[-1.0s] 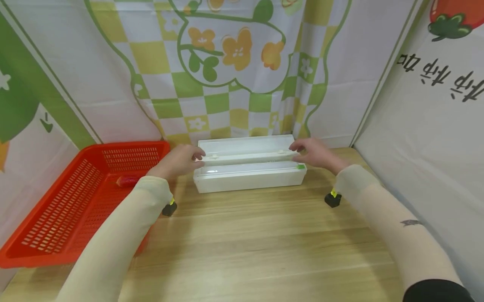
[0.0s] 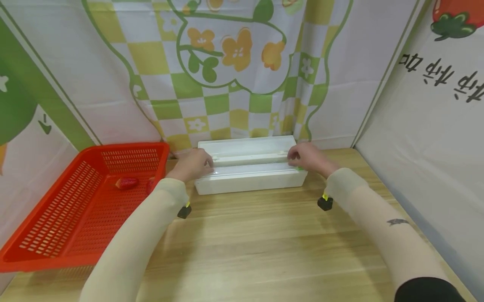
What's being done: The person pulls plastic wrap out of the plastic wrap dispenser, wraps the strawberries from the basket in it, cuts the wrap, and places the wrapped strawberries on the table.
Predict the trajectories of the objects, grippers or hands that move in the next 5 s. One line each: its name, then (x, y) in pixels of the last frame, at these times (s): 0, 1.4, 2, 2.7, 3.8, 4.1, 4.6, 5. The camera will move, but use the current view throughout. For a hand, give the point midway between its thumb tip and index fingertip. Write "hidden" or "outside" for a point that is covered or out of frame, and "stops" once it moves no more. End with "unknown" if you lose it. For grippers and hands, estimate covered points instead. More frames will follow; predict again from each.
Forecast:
clear plastic wrap sheet: (250, 168) (250, 164) (249, 157) (249, 146) (248, 125) (248, 120) (247, 117) (249, 123)
left hand: (207, 169) (201, 163) (197, 151) (194, 126) (182, 85) (179, 76) (175, 70) (171, 80)
right hand: (281, 162) (283, 156) (286, 144) (290, 120) (298, 80) (300, 70) (305, 64) (313, 74)

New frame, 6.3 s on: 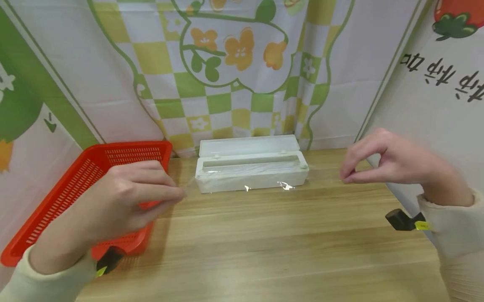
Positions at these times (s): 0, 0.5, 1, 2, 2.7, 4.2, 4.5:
clear plastic wrap sheet: (257, 180) (259, 201) (259, 212) (257, 219) stops
left hand: (177, 200) (189, 245) (198, 265) (201, 272) (198, 273) (194, 236) (173, 193)
right hand: (337, 180) (331, 215) (320, 235) (304, 251) (304, 258) (306, 262) (306, 262)

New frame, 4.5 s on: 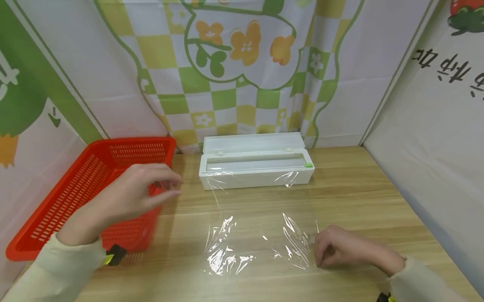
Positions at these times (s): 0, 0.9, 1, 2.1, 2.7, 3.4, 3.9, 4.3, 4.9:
red strawberry: (134, 176) (134, 176) (134, 176) (137, 175) (137, 175) (151, 145) (183, 142) (213, 161) (246, 199)
left hand: (177, 191) (146, 144) (145, 146) (137, 172) (138, 180) (154, 149) (185, 146) (212, 164) (246, 202)

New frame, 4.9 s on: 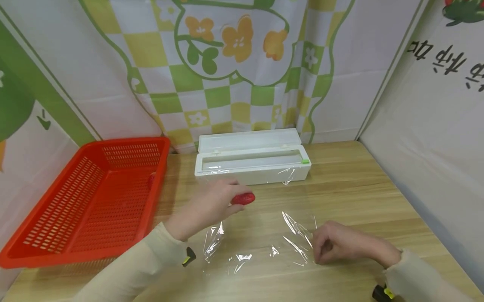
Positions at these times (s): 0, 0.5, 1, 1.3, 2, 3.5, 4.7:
red strawberry: (242, 199) (257, 229) (264, 247) (267, 251) stops
left hand: (242, 201) (255, 231) (261, 251) (265, 255) stops

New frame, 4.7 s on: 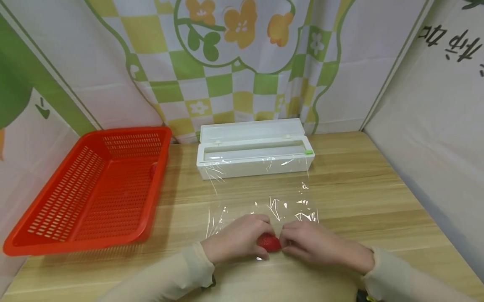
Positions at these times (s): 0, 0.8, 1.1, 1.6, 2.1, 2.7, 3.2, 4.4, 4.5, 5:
left hand: (267, 247) (267, 246) (268, 248) (264, 243) (266, 241) (265, 239) (265, 239) (265, 233) (264, 231) (243, 249)
right hand: (275, 246) (273, 238) (272, 236) (274, 235) (273, 236) (291, 240) (307, 233) (258, 237) stops

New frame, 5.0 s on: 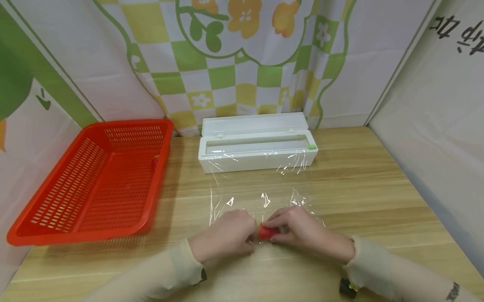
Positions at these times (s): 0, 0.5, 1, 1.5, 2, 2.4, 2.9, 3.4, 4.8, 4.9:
clear plastic wrap sheet: (262, 195) (261, 195) (261, 195) (261, 195) (260, 192) (260, 191) (260, 188) (260, 186) stops
red strawberry: (268, 232) (266, 231) (266, 231) (265, 231) (267, 231) (267, 230) (267, 226) (267, 223) (267, 215) (267, 214)
left hand: (244, 244) (238, 243) (220, 237) (218, 224) (258, 236) (260, 232) (259, 226) (257, 220) (258, 215) (258, 214)
right hand: (259, 230) (258, 232) (260, 230) (259, 231) (260, 231) (261, 229) (264, 222) (261, 225) (261, 213) (262, 212)

